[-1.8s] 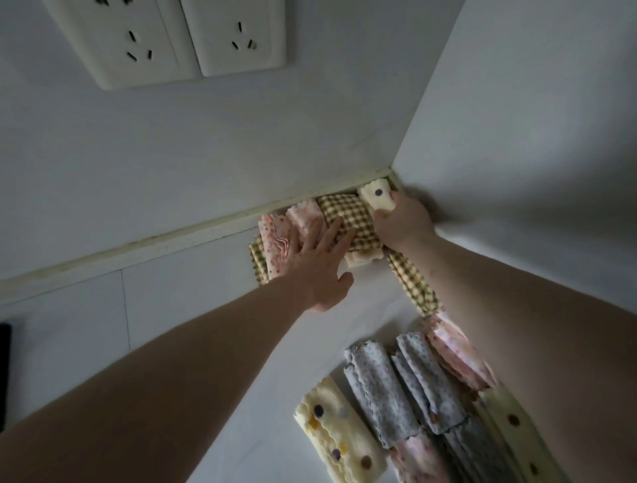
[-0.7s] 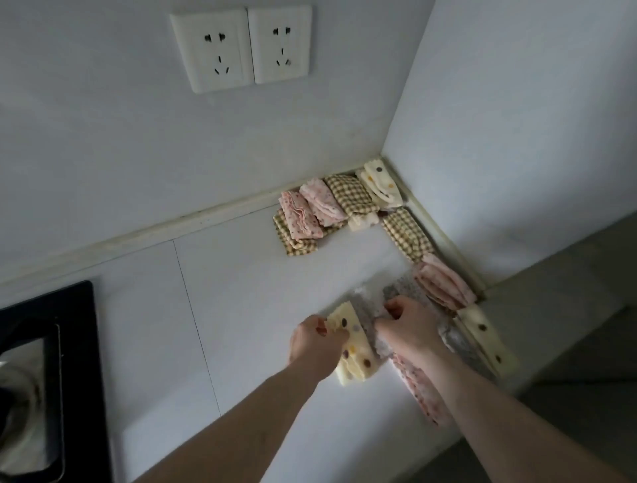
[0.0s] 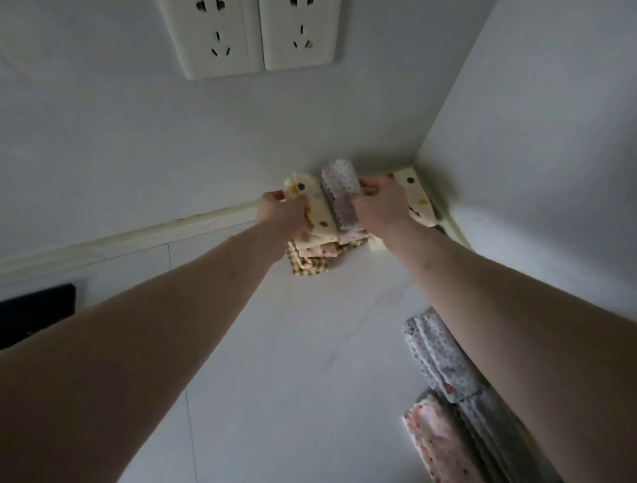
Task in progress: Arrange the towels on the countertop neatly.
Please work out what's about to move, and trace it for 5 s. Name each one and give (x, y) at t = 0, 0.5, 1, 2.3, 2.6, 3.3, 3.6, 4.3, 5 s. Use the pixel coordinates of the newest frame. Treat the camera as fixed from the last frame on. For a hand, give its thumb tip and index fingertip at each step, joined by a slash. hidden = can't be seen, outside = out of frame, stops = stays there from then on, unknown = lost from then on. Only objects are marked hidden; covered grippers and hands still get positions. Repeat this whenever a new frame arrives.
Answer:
cream polka-dot towel: (313, 209) (309, 213) (307, 238) stops
gray speckled towel: (342, 196) (338, 203) (353, 204) stops
gray speckled towel: (441, 356) (441, 356) (441, 356) (386, 361) (385, 344) (389, 182) (387, 175) (379, 189) (379, 189)
pink floral towel: (488, 334) (488, 334) (488, 334) (431, 334) (428, 331) (420, 172) (415, 186) (420, 187) (420, 187)
brown checkered towel: (440, 257) (440, 257) (440, 257) (440, 257) (440, 257) (440, 257) (440, 257) (440, 282) (409, 323)
pink floral towel: (440, 443) (440, 443) (440, 443) (440, 443) (440, 443) (440, 443) (440, 443) (440, 443) (350, 365)
left hand: (300, 198)/(291, 196) (302, 221)/(306, 214) (311, 265)/(297, 248) (383, 357)/(353, 326) (377, 340)/(372, 329) (383, 173)/(367, 159) (387, 196)/(396, 186) (447, 428)/(409, 383) (324, 345)/(325, 336)
right hand: (352, 200)/(353, 188) (347, 214)/(346, 209) (431, 292)/(431, 279) (444, 334)/(452, 331) (441, 339)/(443, 346) (429, 181)/(436, 155) (419, 200)/(418, 188) (433, 309)/(440, 300) (414, 331)/(416, 333)

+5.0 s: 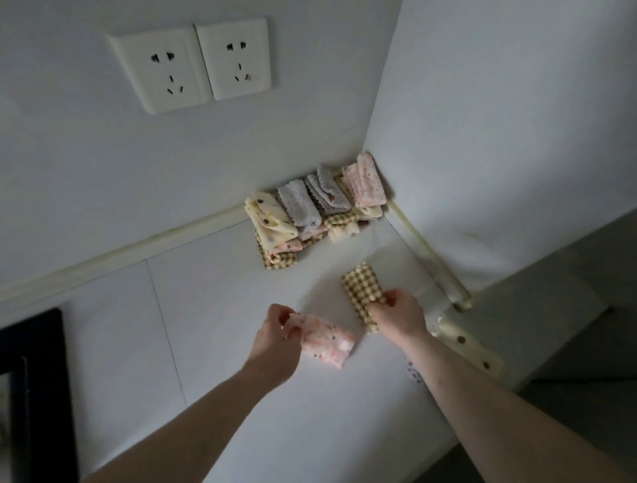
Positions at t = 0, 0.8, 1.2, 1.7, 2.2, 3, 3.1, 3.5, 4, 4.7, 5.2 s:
brown checkered towel: (364, 295) (302, 193) stops
pink floral towel: (321, 339) (281, 211) (280, 211) (275, 209) stops
gray speckled towel: (415, 373) (415, 373) (415, 373) (415, 373) (432, 369) (364, 354) (365, 352) (360, 335) (351, 192) (338, 179) (334, 182)
cream polka-dot towel: (469, 346) hidden hidden hidden (454, 338) (430, 338) (431, 341) (387, 331) (392, 197) (360, 175) (362, 169)
left hand: (297, 324)/(297, 316) (269, 181)/(250, 172) (270, 204)/(255, 200) (282, 228)/(282, 208) (323, 326)/(330, 313) (350, 359)/(327, 339) (365, 356)/(336, 338) (361, 336)/(348, 332) (348, 194)/(339, 188) (343, 187)/(346, 177) (293, 195)/(270, 170)
right hand: (372, 303)/(374, 304) (310, 205)/(315, 197) (304, 206)/(311, 207) (361, 235)/(361, 223) (450, 356)/(459, 345) (428, 342)/(445, 327) (441, 350)/(455, 336) (389, 340)/(393, 327) (397, 200)/(402, 192) (371, 192)/(368, 168) (362, 205)/(346, 177)

